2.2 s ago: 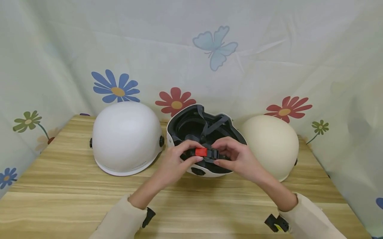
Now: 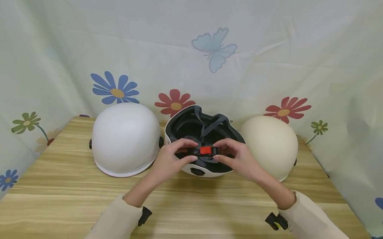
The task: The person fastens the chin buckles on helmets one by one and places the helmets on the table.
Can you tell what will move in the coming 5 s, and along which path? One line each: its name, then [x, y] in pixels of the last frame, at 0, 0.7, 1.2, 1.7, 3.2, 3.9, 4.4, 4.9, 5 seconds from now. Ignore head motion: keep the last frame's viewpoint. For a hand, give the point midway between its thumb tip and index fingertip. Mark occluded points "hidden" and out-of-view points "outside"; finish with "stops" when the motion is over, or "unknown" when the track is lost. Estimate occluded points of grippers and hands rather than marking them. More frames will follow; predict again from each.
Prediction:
left hand: [194, 151] [180, 157] [174, 153] [173, 152] [178, 150] [174, 146] [181, 151] stops
right hand: [210, 153] [225, 151] [237, 149] [238, 148] [209, 168] [220, 141] [227, 137] [231, 141] [231, 142]

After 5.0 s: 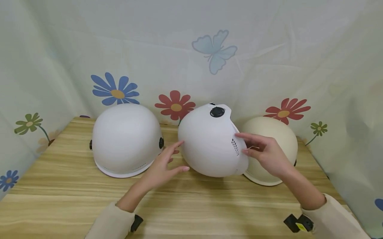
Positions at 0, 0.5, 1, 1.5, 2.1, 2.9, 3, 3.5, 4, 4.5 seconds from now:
white helmet: [212, 141] [216, 140] [211, 142] [201, 143] [201, 148] stops
left hand: [183, 153] [183, 156] [176, 150] [172, 150] [174, 154] [174, 154] [174, 155] [171, 156] [149, 157] [115, 158]
right hand: [233, 143] [240, 141] [241, 142] [231, 151] [227, 158] [224, 158] [224, 159] [225, 159] [226, 156] [216, 154]

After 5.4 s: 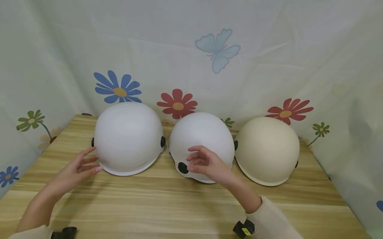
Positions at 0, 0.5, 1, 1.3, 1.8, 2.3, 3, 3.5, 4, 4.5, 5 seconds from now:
white helmet: [129, 138] [129, 138] [129, 138] [129, 138] [129, 138] [129, 138] [128, 137] [123, 132] [125, 128] [129, 130] [133, 130]
left hand: [96, 154] [96, 155] [95, 153] [95, 153] [96, 153] [96, 152] [94, 150] [93, 143] [95, 138] [98, 137] [105, 136]
right hand: [185, 158] [171, 163] [165, 162] [162, 159] [155, 151] [152, 147] [151, 147] [152, 148] [156, 148] [161, 145] [163, 144]

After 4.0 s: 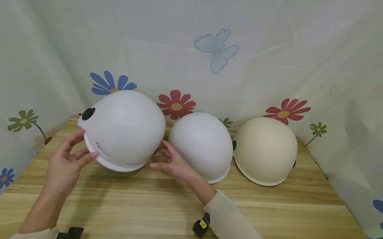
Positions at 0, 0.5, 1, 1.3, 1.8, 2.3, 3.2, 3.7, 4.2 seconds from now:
white helmet: [123, 130] [127, 132] [131, 132] [131, 133] [137, 138] [142, 141] [127, 148] [126, 149] [127, 152]
left hand: [92, 140] [95, 140] [103, 139] [101, 138] [118, 143] [127, 159] [144, 183] [132, 176] [82, 137]
right hand: [155, 150] [159, 146] [162, 146] [161, 145] [163, 146] [167, 145] [163, 148] [165, 153] [167, 156]

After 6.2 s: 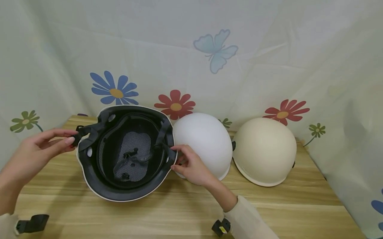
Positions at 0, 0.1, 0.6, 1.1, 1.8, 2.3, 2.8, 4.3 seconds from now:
left hand: [75, 137] [76, 137] [78, 136] [80, 135] [90, 139] [88, 140] [87, 139] [91, 145]
right hand: [168, 157] [168, 157] [168, 157] [169, 157] [167, 156] [166, 152] [160, 144] [138, 158]

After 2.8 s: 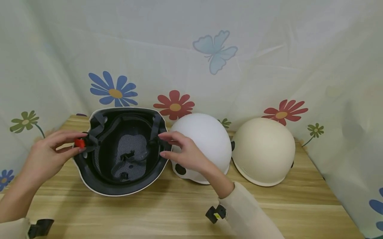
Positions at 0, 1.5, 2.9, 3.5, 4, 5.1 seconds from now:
left hand: [83, 141] [87, 147] [89, 149] [87, 151] [84, 152] [89, 154]
right hand: [158, 145] [136, 160] [138, 167] [144, 165] [158, 156] [154, 174]

